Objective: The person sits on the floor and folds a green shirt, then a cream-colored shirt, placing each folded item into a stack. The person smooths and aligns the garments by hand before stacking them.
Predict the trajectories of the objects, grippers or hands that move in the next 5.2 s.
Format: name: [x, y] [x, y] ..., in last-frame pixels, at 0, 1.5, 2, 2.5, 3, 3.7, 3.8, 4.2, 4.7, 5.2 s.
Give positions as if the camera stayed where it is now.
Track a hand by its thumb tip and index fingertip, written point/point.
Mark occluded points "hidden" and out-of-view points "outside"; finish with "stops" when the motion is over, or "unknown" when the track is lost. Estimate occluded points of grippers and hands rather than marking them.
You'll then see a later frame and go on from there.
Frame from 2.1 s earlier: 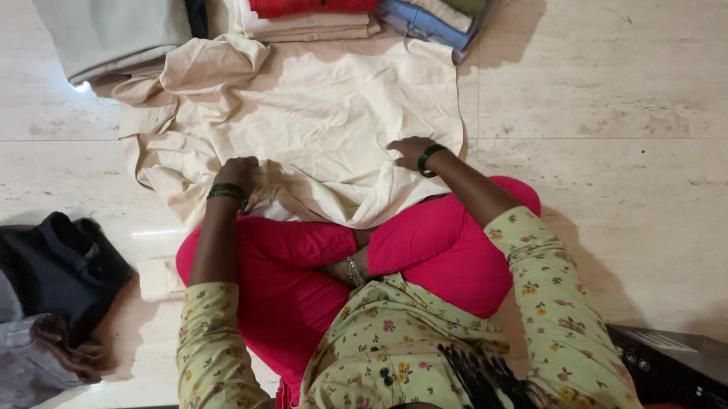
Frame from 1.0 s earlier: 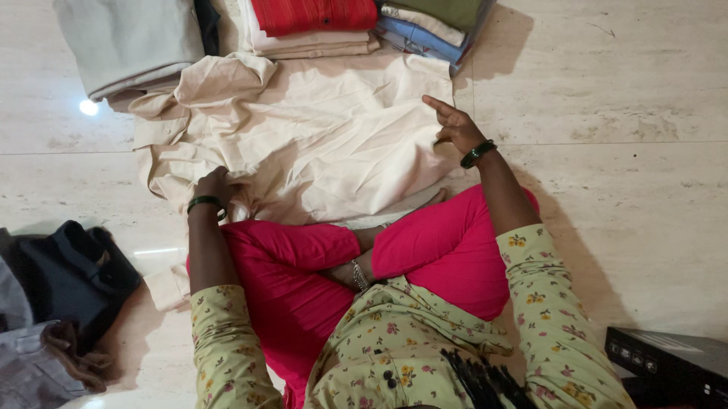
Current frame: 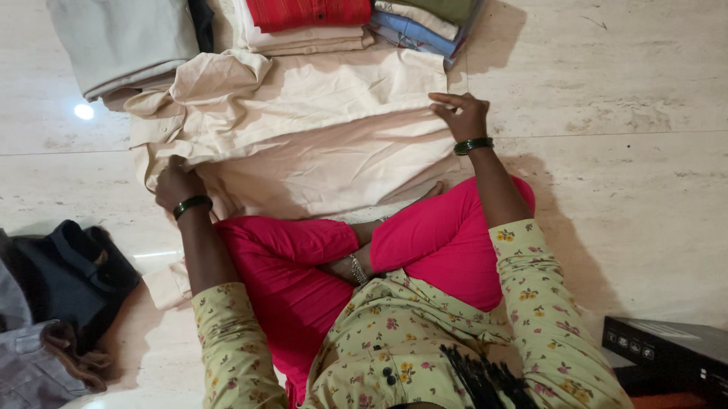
cream long-sleeved shirt: [300, 136] [290, 144] [310, 154] [312, 146] [291, 123] [294, 119] [300, 130] [284, 145] [293, 129] [304, 131]
left hand: [190, 167]/[185, 165] [145, 234]/[139, 223] [183, 186]/[173, 177] [267, 167]/[263, 153] [237, 120]/[232, 113] [219, 121]/[216, 111] [205, 131]/[201, 120] [117, 248]/[119, 246] [170, 118]/[142, 106] [162, 192]/[152, 195]
right hand: [429, 108]/[431, 94] [434, 105]/[438, 96] [462, 121]/[462, 121] [397, 147]/[397, 141] [394, 112]/[394, 107] [405, 79]/[406, 73] [423, 82]/[426, 74] [496, 153]/[495, 152] [447, 121]/[452, 114] [443, 114]/[447, 97]

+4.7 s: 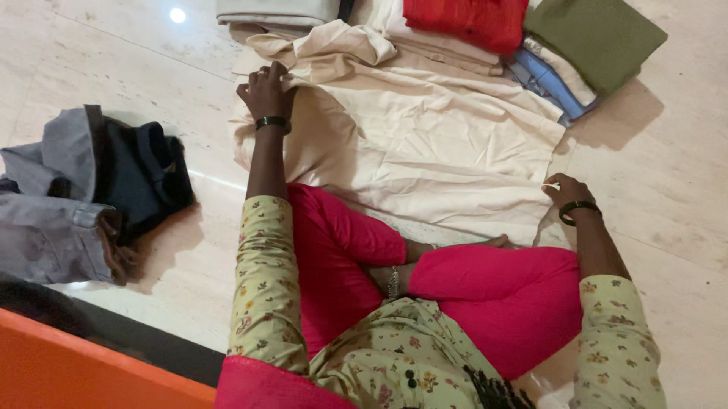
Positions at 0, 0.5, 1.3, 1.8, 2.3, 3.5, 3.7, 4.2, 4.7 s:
left hand: [300, 88]/[284, 70] [258, 148]/[247, 146] [266, 177]/[267, 156] [269, 160]/[262, 145] [250, 164]/[251, 155] [248, 171]/[255, 167] [260, 179]/[264, 175] [330, 144]/[326, 112] [328, 135]/[316, 108]
right hand: [541, 187]/[547, 182] [544, 180]/[553, 166] [474, 202]/[481, 170] [462, 181]/[465, 171] [542, 157]/[546, 151] [517, 181]/[539, 181] [521, 187]/[536, 184] [476, 188]/[497, 159] [501, 164]/[506, 153]

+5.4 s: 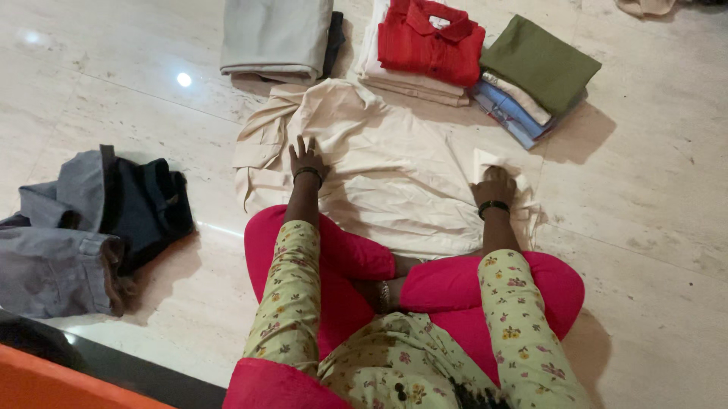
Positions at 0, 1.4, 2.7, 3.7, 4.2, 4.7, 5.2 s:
cream long-sleeved shirt: [381, 170] [388, 185] [399, 188] [391, 177] [400, 165] [400, 172] [389, 174]
left hand: [330, 166]/[315, 157] [245, 89]/[239, 84] [293, 115]/[293, 131] [294, 134]/[294, 139] [272, 114]/[274, 106] [283, 120]/[283, 120] [285, 155]/[277, 155]
right hand: [469, 181]/[483, 177] [505, 171]/[514, 167] [397, 229]/[394, 226] [530, 142]/[524, 138] [589, 117]/[569, 109] [553, 127]/[539, 133] [514, 183]/[530, 189]

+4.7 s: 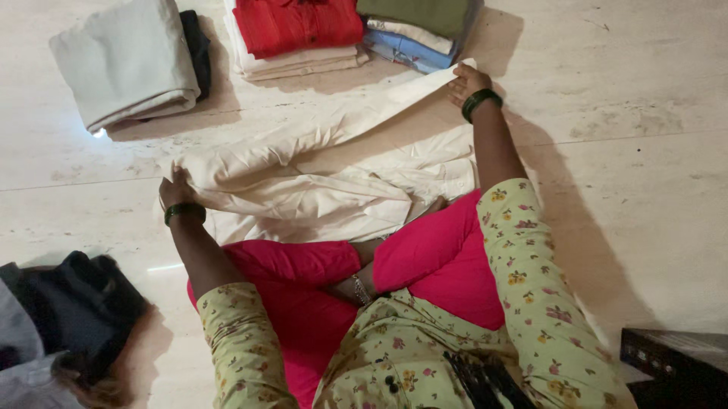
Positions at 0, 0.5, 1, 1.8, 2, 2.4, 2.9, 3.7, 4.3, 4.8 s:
cream long-sleeved shirt: [324, 165] [317, 169] [325, 172] [311, 174] [309, 184] [323, 193] [326, 180] [330, 171] [336, 172] [334, 167]
left hand: [177, 160]/[179, 158] [202, 192]/[195, 194] [217, 194]/[211, 195] [186, 166]/[185, 166] [171, 175]/[178, 179] [190, 178]/[184, 186] [170, 167]/[177, 174] [344, 192]/[343, 188] [332, 210]/[333, 207] [338, 213]/[334, 203]
right hand: [460, 58]/[451, 68] [444, 131]/[462, 130] [400, 155]/[401, 147] [549, 143]/[549, 129] [503, 148]/[495, 132] [484, 135]/[476, 120] [465, 111]/[468, 93] [459, 97]/[462, 71] [462, 101]/[469, 90] [464, 101]/[468, 96]

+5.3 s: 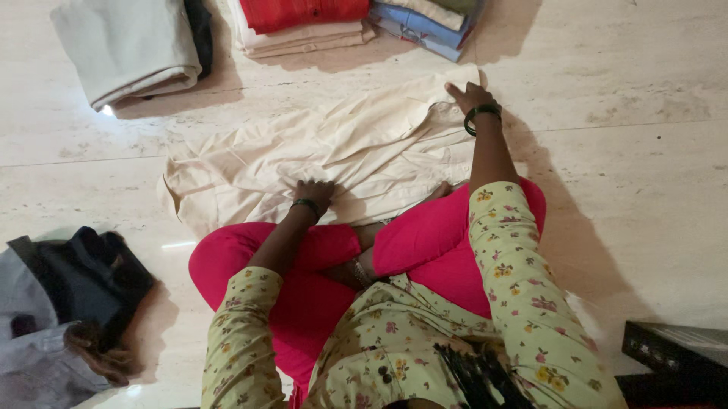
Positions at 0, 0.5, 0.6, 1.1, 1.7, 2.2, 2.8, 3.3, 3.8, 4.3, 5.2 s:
cream long-sleeved shirt: [328, 156] [320, 164] [318, 165] [319, 150] [316, 163] [325, 158] [318, 137] [319, 134] [331, 123] [330, 129] [336, 136]
left hand: [331, 203]/[329, 190] [324, 195]/[326, 190] [328, 203]/[322, 195] [323, 133]/[300, 115] [281, 136]/[255, 123] [304, 156]/[272, 134] [290, 140]/[260, 136] [269, 147]/[239, 141] [257, 160]/[243, 136] [210, 163]/[202, 157] [233, 143]/[217, 134]
right hand: [451, 83]/[463, 93] [453, 90]/[459, 86] [451, 96]/[461, 85] [334, 106]/[340, 84] [378, 102]/[392, 77] [377, 101]/[390, 79] [359, 138]/[370, 113] [362, 134]/[371, 108] [379, 133]/[398, 106] [355, 158]/[375, 121] [372, 154]/[357, 122]

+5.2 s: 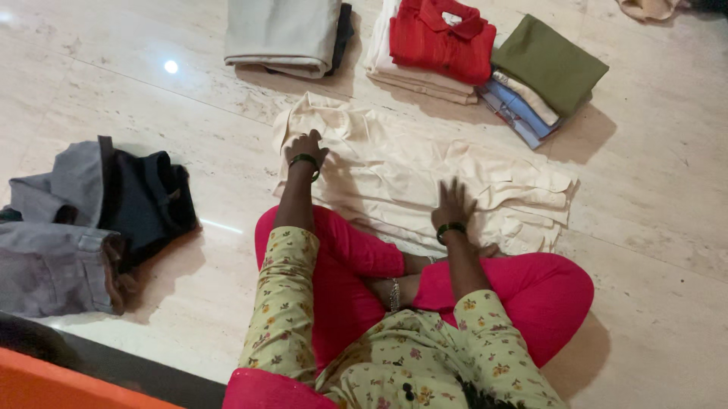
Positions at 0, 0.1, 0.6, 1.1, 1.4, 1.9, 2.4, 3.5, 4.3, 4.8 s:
cream long-sleeved shirt: [419, 182] [418, 183] [419, 186] [417, 180] [419, 182] [421, 187] [399, 182] [384, 171] [383, 168] [365, 170]
left hand: [326, 150]/[315, 136] [340, 143]/[331, 124] [336, 124]/[328, 118] [346, 132]/[340, 122] [339, 116]/[328, 117] [353, 136]/[346, 108] [402, 182]/[380, 156] [433, 212]/[436, 187] [433, 219]/[441, 187] [426, 220]/[427, 198]
right hand: [442, 210]/[442, 177] [420, 212]/[409, 192] [394, 222]/[394, 206] [397, 217]/[391, 207] [407, 211]/[405, 201] [405, 214]/[418, 190] [463, 183]/[491, 180] [499, 189]/[502, 181] [493, 179]/[514, 180] [424, 182]/[437, 154]

